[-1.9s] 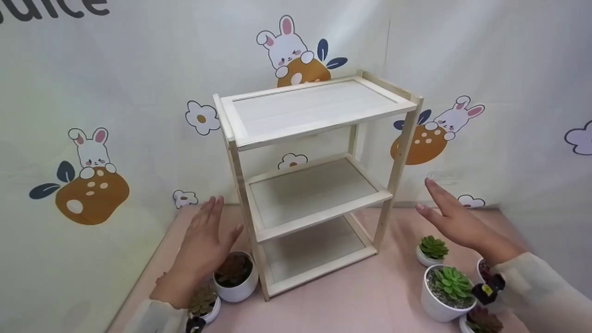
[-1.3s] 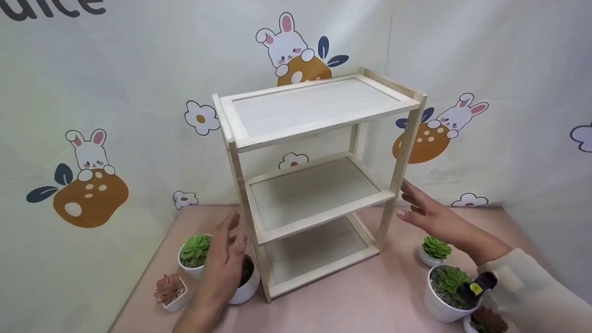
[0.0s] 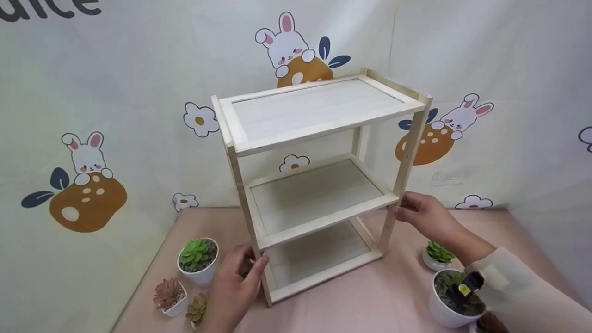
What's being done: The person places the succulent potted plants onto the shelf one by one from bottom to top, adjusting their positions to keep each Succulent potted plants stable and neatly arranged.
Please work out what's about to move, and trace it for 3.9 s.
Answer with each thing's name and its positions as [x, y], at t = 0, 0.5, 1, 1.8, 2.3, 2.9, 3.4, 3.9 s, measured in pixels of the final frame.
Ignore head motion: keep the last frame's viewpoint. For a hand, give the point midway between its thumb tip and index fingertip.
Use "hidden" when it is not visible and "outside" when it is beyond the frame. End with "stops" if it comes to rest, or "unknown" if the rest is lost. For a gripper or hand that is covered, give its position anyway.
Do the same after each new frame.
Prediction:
three-tier wooden shelf: [318, 188] [325, 186] [336, 185] [357, 181] [360, 180] stops
left hand: [262, 253] [265, 245] [271, 237] [282, 224] [284, 219] stops
right hand: [386, 207] [392, 209] [402, 213] [421, 222] stops

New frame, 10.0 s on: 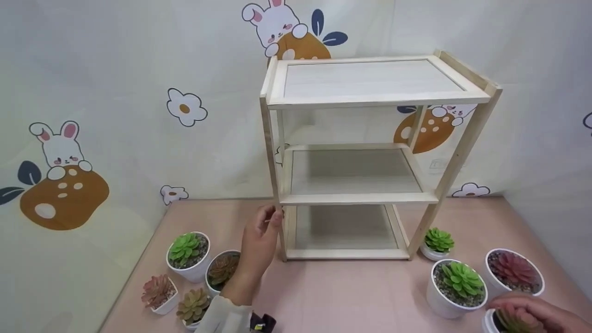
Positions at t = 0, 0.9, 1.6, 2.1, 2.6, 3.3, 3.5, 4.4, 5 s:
red-brown succulent in small round white pot: [507, 322] [429, 276] [379, 260] [355, 251] [334, 243] [313, 243] [311, 242] stops
right hand: [501, 312] [417, 275] [372, 263] [348, 252] [327, 246] [306, 245] stops

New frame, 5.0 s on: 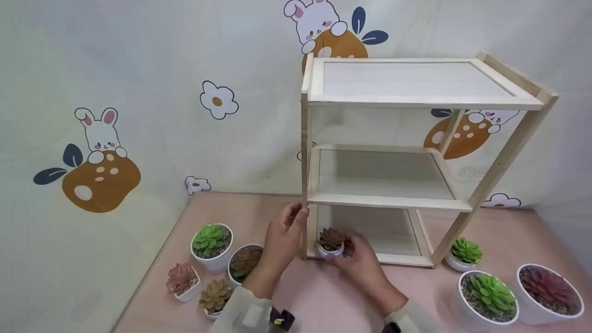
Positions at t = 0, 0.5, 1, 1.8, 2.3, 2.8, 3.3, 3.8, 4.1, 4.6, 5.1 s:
right hand: [329, 248] [330, 246] [331, 250] [330, 251] [333, 254] [344, 262] [364, 267] [398, 270] [422, 268] [448, 266] [471, 274]

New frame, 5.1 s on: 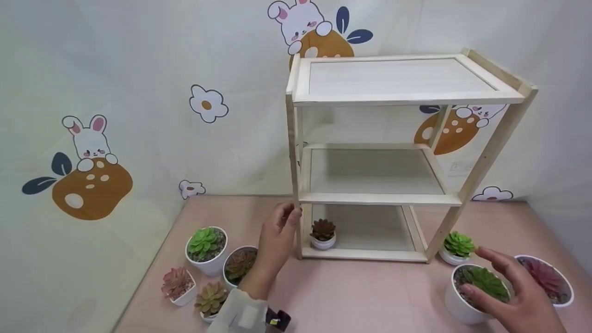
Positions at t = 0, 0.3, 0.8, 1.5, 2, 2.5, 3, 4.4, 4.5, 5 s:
green succulent in large white pot: [477, 293] [477, 293] [477, 293] [478, 291] [478, 292] [476, 291] [472, 290] [453, 285] [450, 283] [429, 275]
right hand: [463, 268] [469, 274] [482, 284] [480, 296] [472, 302] [471, 300] [468, 299] [450, 293] [447, 291] [429, 282]

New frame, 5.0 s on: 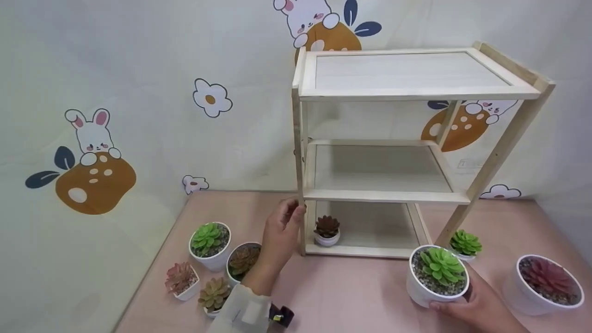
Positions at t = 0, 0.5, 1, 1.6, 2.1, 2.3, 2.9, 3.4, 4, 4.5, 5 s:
green succulent in large white pot: [438, 275] [418, 266] [400, 258] [384, 250] [378, 247] [377, 247] [375, 243] [371, 237] [370, 233] [370, 232] [369, 227]
right hand: [434, 281] [415, 271] [394, 265] [379, 254] [375, 252] [374, 252] [373, 249] [371, 244] [369, 241] [371, 244] [374, 247]

